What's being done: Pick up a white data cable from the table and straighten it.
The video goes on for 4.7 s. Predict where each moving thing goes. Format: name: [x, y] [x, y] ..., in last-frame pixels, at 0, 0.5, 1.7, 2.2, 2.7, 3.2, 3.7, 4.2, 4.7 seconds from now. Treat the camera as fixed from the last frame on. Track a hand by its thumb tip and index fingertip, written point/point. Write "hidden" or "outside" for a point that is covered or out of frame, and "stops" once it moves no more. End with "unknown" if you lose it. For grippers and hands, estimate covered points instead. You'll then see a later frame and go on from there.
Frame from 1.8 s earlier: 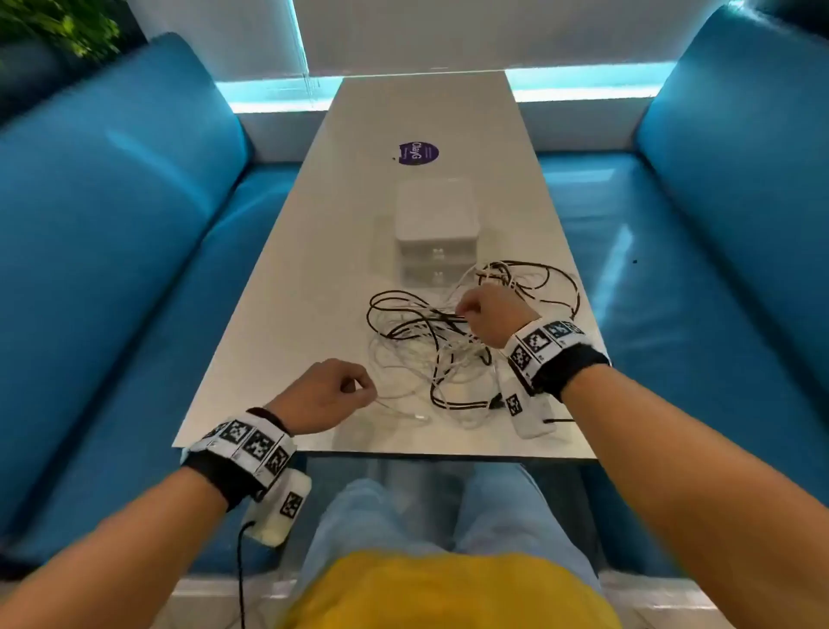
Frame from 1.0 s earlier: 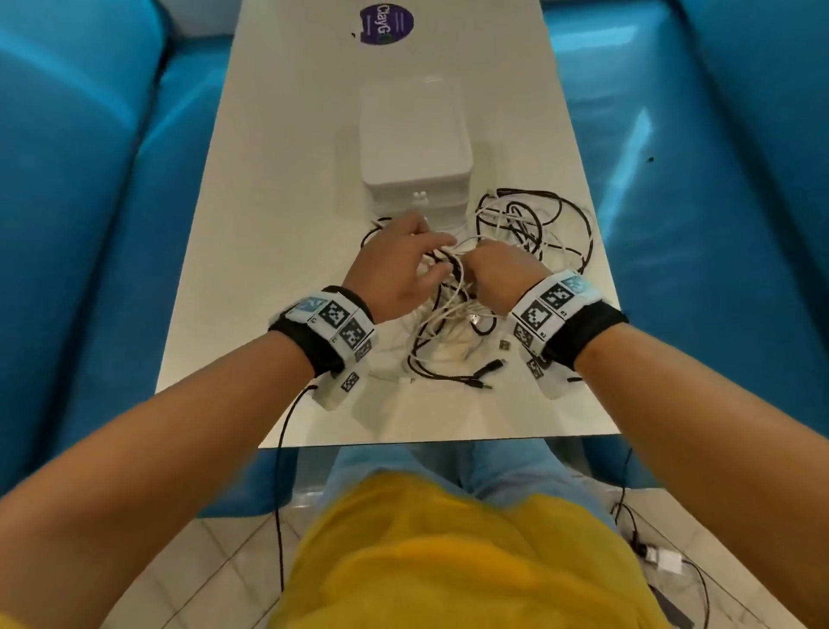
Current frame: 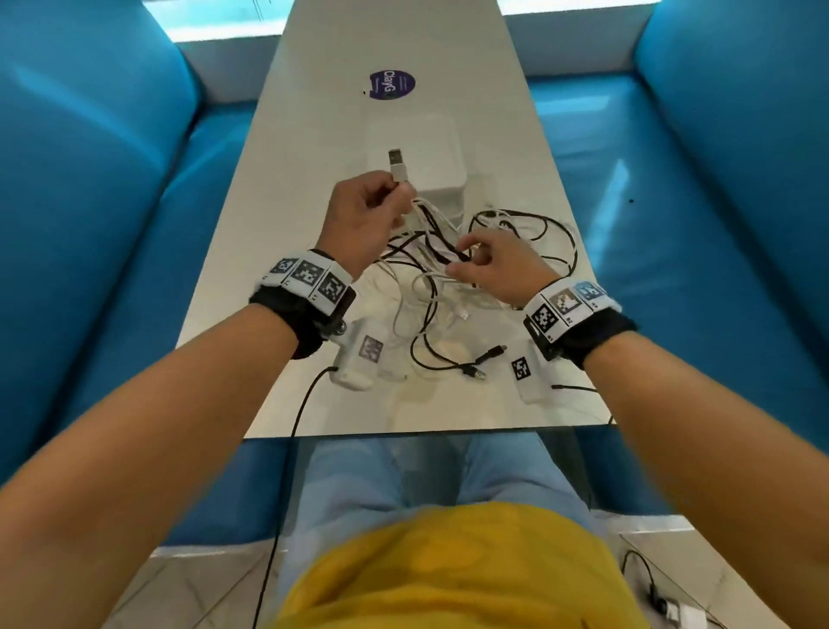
white USB data cable: [427, 223] [394, 229] [370, 305] [360, 298] [293, 287] [319, 278] [328, 274] [355, 239] [397, 264]
tangle of black and white cables: [456, 279] [415, 275] [436, 307] [429, 301] [400, 298] [411, 304] [420, 305] [414, 310] [435, 311]
left hand: [413, 187]/[413, 205] [398, 194]/[401, 209] [313, 273]/[359, 302] [285, 274]/[339, 294] [209, 276]/[261, 291] [198, 240]/[263, 265] [202, 262]/[265, 279] [354, 254]/[354, 241] [413, 271]/[414, 276]
right hand: [443, 266]/[453, 253] [390, 232]/[393, 240] [426, 318]/[444, 320] [435, 277]/[428, 275] [484, 244]/[490, 260] [415, 296]/[404, 297] [431, 261]/[429, 263] [383, 255]/[379, 259] [384, 243]/[374, 235]

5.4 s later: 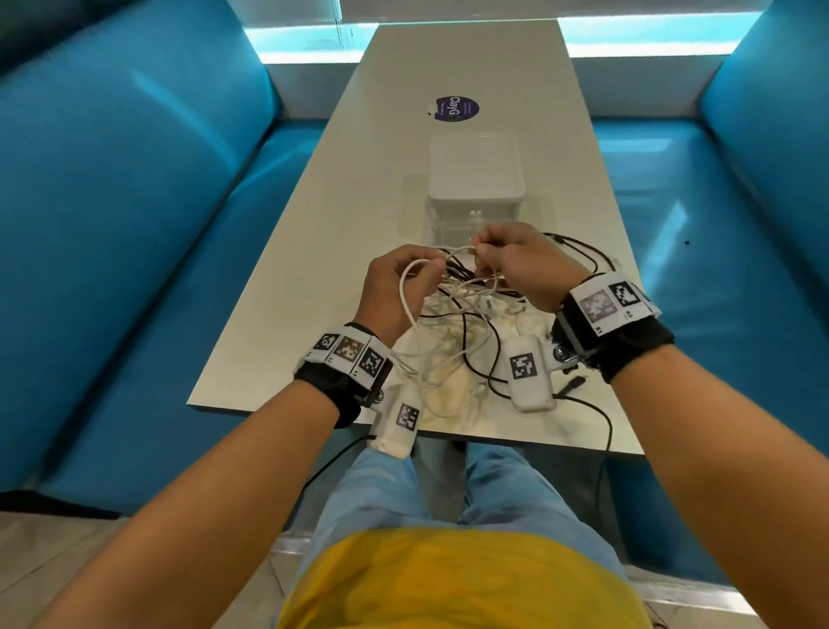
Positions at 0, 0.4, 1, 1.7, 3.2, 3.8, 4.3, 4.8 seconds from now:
white USB data cable: [412, 266] [422, 262] [438, 248] [448, 247] [470, 207] [517, 168] [516, 202] [500, 172]
tangle of black and white cables: [469, 311] [476, 314] [463, 303] [472, 305] [479, 303] [495, 306] stops
left hand: [438, 265]/[445, 264] [455, 278]/[450, 260] [417, 247]/[420, 234] [437, 242]/[429, 236] [441, 224]/[422, 240] [489, 267]/[479, 283] [491, 239]/[493, 253] [471, 293]/[468, 275]
right hand: [480, 248]/[471, 256] [475, 245]/[467, 251] [466, 266]/[468, 272] [491, 225]/[500, 252] [507, 203]/[497, 219] [543, 140]/[524, 156] [502, 221]/[486, 129] [522, 166]/[516, 183]

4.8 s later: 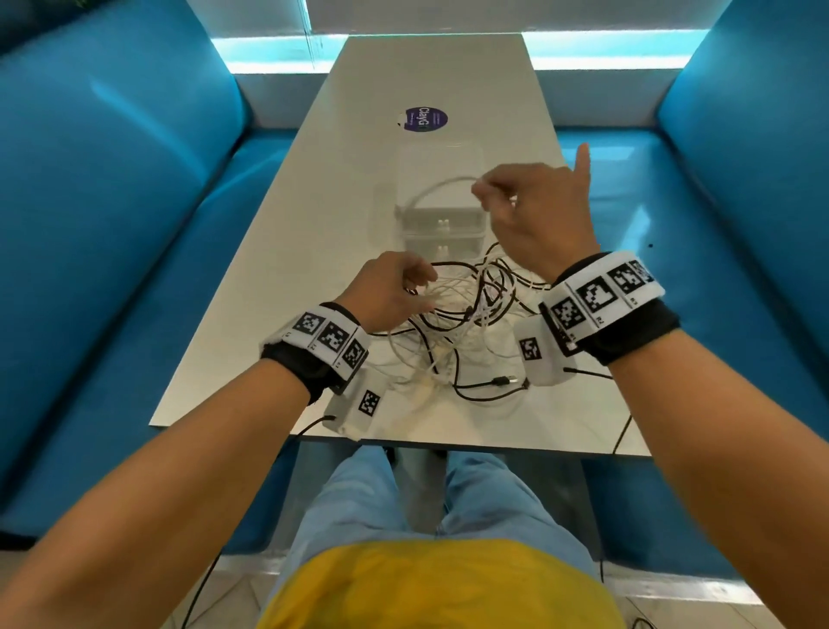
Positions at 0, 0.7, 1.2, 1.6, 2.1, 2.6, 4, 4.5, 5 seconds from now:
white USB data cable: [460, 182] [433, 186] [487, 227] [486, 232] [462, 241] [468, 240] [464, 225] [445, 271] [447, 260]
tangle of black and white cables: [464, 318] [439, 306] [463, 313] [469, 315] [455, 303] [450, 306] [450, 313] [447, 320] [449, 312]
left hand: [439, 301]/[435, 283] [400, 166]/[400, 153] [459, 266]/[460, 264] [451, 272]/[452, 277] [434, 258]/[437, 263] [422, 252]/[424, 262] [416, 263]/[421, 262] [415, 261]/[421, 261] [408, 248]/[408, 249]
right hand: [481, 176]/[477, 192] [437, 235]/[436, 236] [439, 200]/[435, 197] [441, 207]/[447, 164] [462, 248]/[470, 244] [483, 222]/[495, 229] [524, 187]/[518, 184] [465, 230]/[453, 227] [541, 216]/[539, 207]

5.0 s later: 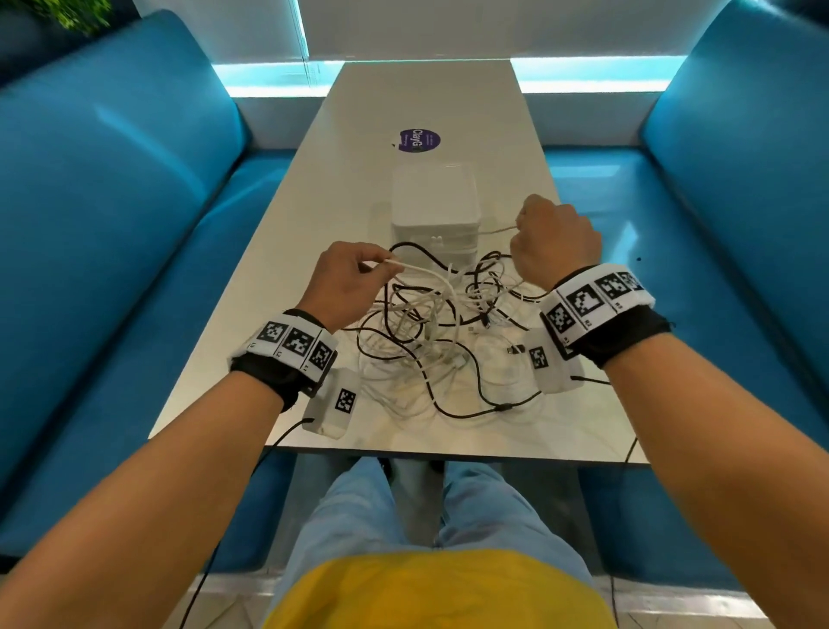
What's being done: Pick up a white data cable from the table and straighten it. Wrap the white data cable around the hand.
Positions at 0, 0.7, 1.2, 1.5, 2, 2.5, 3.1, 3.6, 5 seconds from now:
white USB data cable: [440, 275] [403, 247] [480, 194] [512, 236] [504, 241] [470, 248] [515, 166] [584, 258] [610, 442]
tangle of black and white cables: [443, 324] [437, 332] [472, 301] [472, 319] [491, 322] [477, 314] [481, 321] [500, 336] [500, 336]
left hand: [402, 263]/[402, 265] [426, 208]/[430, 198] [406, 310]/[411, 324] [342, 272]/[360, 287] [485, 293]/[481, 285] [470, 233]/[463, 235] [445, 266]/[432, 292] [514, 230]/[523, 229] [600, 327]/[617, 315]
right hand: [528, 233]/[527, 224] [420, 244]/[410, 251] [540, 132]/[530, 139] [559, 167]/[545, 171] [524, 229]/[516, 216] [491, 249]/[472, 226] [535, 174]/[535, 144] [578, 263]/[567, 287] [593, 371]/[606, 319]

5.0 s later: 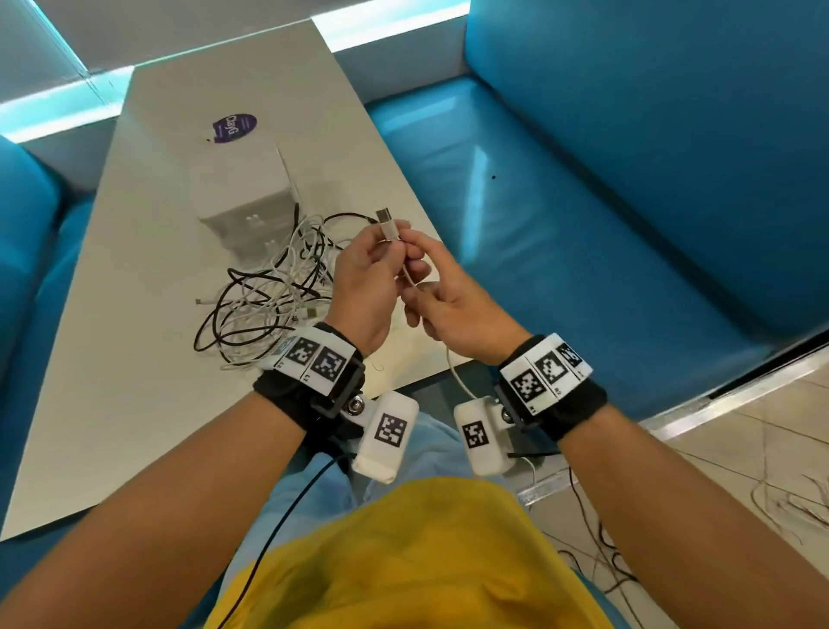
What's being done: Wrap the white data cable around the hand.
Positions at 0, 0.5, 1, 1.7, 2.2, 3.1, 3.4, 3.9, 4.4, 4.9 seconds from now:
white USB data cable: [443, 344] [466, 337] [352, 384] [302, 407] [307, 379] [267, 375] [280, 379] [281, 378] [274, 365] [252, 386]
white USB data cable: hidden hidden hidden [300, 309] [252, 273] [226, 294] [233, 299] [236, 293] [238, 295] [257, 242]
tangle of black and white cables: [275, 296] [275, 296] [275, 296] [261, 287] [208, 312] [196, 322] [207, 324] [217, 320] [262, 293] [246, 310]
left hand: [399, 245]/[409, 229] [381, 222]/[391, 209] [262, 259]/[268, 264] [259, 293]/[259, 298] [253, 246]/[262, 236] [216, 259]/[216, 262] [225, 265]/[217, 260] [225, 239]/[239, 247] [135, 188]/[134, 195] [255, 261]/[255, 267]
right hand: [405, 287]/[398, 236] [490, 357]/[488, 381] [370, 278]/[362, 283] [303, 314]/[313, 303] [236, 235]/[236, 234] [209, 235]/[197, 237] [200, 233]/[191, 238] [201, 220]/[194, 219] [275, 323]/[273, 331] [230, 224]/[215, 228]

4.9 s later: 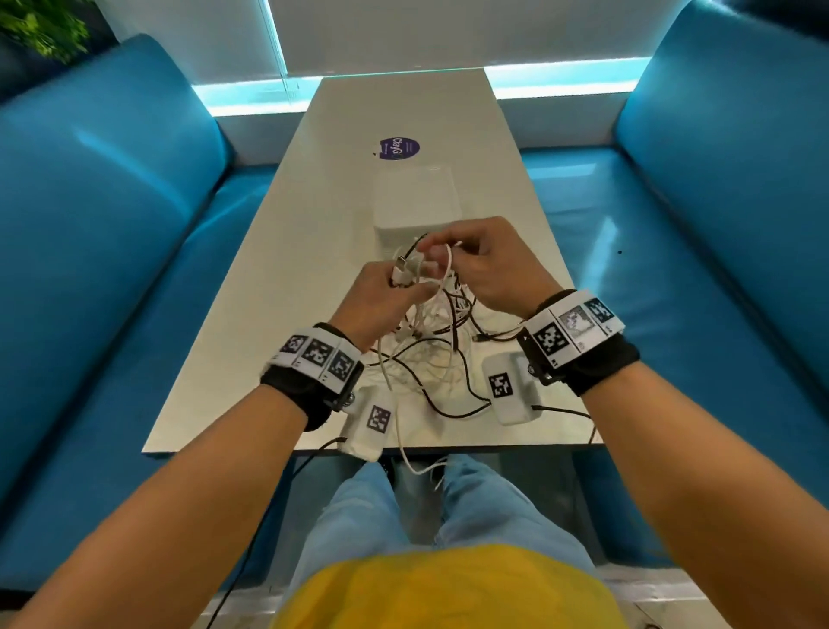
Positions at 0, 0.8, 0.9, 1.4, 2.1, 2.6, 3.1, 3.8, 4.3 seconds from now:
white USB data cable: [392, 396] [374, 389] [378, 390] [358, 399] [357, 393] [373, 411] [369, 406] [358, 387] [463, 420]
white USB data cable: [444, 270] [383, 279] [394, 266] [391, 259] [291, 172] [313, 178] [499, 325] [453, 284] [590, 449]
tangle of black and white cables: [440, 335] [428, 322] [429, 323] [435, 335] [429, 323] [421, 339] [428, 341] [457, 333] [457, 333]
left hand: [433, 284]/[428, 289] [363, 221]/[378, 243] [367, 215]/[382, 238] [405, 290]/[411, 303] [342, 234]/[362, 251] [415, 297]/[420, 293] [381, 263]/[392, 288] [368, 238]/[381, 262] [528, 300]/[543, 280]
right hand: [433, 249]/[418, 248] [438, 282]/[416, 263] [415, 291]/[394, 279] [419, 243]/[412, 223] [470, 273]/[480, 253] [395, 244]/[392, 260] [425, 286]/[427, 300] [468, 288]/[446, 233] [571, 347]/[572, 355]

